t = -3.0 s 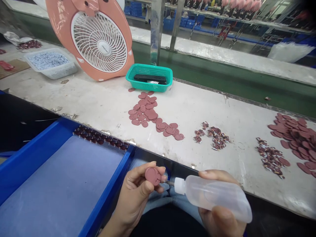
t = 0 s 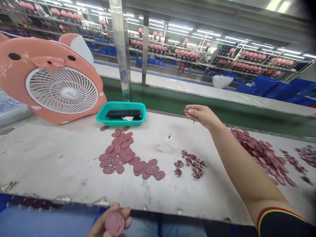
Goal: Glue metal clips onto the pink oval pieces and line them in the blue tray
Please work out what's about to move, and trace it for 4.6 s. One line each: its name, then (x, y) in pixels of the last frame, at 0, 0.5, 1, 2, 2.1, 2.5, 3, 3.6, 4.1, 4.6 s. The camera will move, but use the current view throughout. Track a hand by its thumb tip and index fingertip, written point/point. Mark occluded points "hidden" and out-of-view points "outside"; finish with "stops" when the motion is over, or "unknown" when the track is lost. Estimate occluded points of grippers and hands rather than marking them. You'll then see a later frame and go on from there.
metal clip: (187, 111) outside outside hidden hidden hidden hidden hidden hidden hidden
right hand: (185, 109)/(184, 108) outside outside outside outside outside outside outside outside outside

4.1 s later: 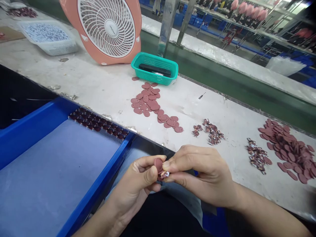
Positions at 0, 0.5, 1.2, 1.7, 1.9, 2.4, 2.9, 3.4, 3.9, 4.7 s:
translucent glue bottle: (194, 103) (194, 103) (194, 103) (194, 103) (194, 103) (194, 103) (194, 103) (194, 103) (194, 103) (170, 148)
pink oval piece: (159, 167) (147, 165) (141, 162) (146, 144) (140, 143) (96, 137) (94, 135) (94, 134) hidden hidden
metal clip: (164, 174) (151, 171) (145, 162) (144, 151) (132, 150) (91, 140) (93, 137) (93, 136) hidden hidden
left hand: (160, 166)/(163, 161) (147, 165)/(154, 160) (135, 159)/(145, 161) (134, 152)/(139, 150) (138, 154)/(134, 154) (97, 136)/(96, 138) (99, 134)/(97, 132) (99, 134)/(96, 132) (96, 119)/(92, 115) (137, 168)/(148, 168)
right hand: (167, 176)/(164, 173) (154, 176)/(150, 171) (148, 171)/(143, 157) (153, 155)/(145, 147) (145, 154)/(136, 146) (151, 163)/(145, 160) (160, 156)/(155, 152) (163, 154)/(158, 151) (192, 120)/(205, 107) (154, 153)/(159, 150)

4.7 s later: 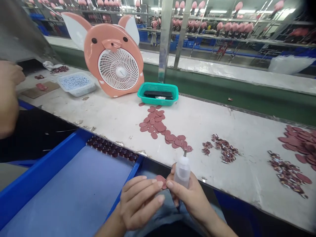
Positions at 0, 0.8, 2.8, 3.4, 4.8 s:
translucent glue bottle: (182, 174) (230, 213) (241, 221) hidden (197, 115)
pink oval piece: (161, 182) (164, 206) (173, 197) (173, 200) hidden
left hand: (152, 197)/(162, 198) (159, 210)/(162, 192) (171, 205)/(172, 187) (171, 209)/(173, 189) unknown
right hand: (166, 181)/(171, 176) (227, 219)/(226, 193) outside/(226, 199) unknown

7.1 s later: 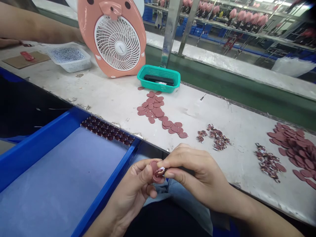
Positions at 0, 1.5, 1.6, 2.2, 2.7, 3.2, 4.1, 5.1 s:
pink oval piece: (156, 170) (151, 172) (150, 170) (152, 154) (131, 149) (109, 142) (109, 141) hidden
metal clip: (160, 171) (148, 174) (148, 173) (146, 162) (117, 149) (105, 143) (107, 142) hidden
left hand: (153, 164)/(159, 166) (148, 167)/(154, 166) (148, 167)/(153, 166) (136, 159)/(149, 153) (125, 151)/(124, 154) (112, 142)/(110, 141) (113, 143)/(110, 141) (159, 134)/(157, 123)
right hand: (166, 173)/(160, 172) (156, 184)/(147, 167) (155, 187)/(148, 160) (159, 164)/(153, 158) (138, 176)/(133, 169) (163, 165)/(158, 164) (167, 161)/(163, 161) (186, 110)/(193, 108)

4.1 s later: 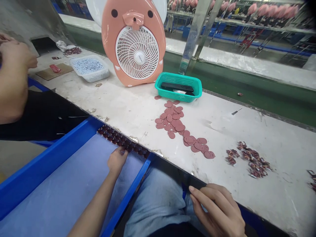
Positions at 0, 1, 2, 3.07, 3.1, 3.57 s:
translucent glue bottle: (224, 119) (222, 121) (226, 207) (213, 201) (212, 201) (239, 203)
pink oval piece: hidden hidden (197, 206) (188, 203) (187, 202) (168, 186)
left hand: (127, 151)/(124, 149) (183, 153)/(179, 140) (192, 227)/(196, 211) (196, 219)/(189, 196) (194, 218)/(187, 194) (166, 188)/(169, 173)
right hand: (196, 191)/(193, 191) (212, 123)/(218, 120) (204, 209)/(200, 186) (196, 194)/(192, 180) (198, 193)/(193, 179) (223, 203)/(224, 184)

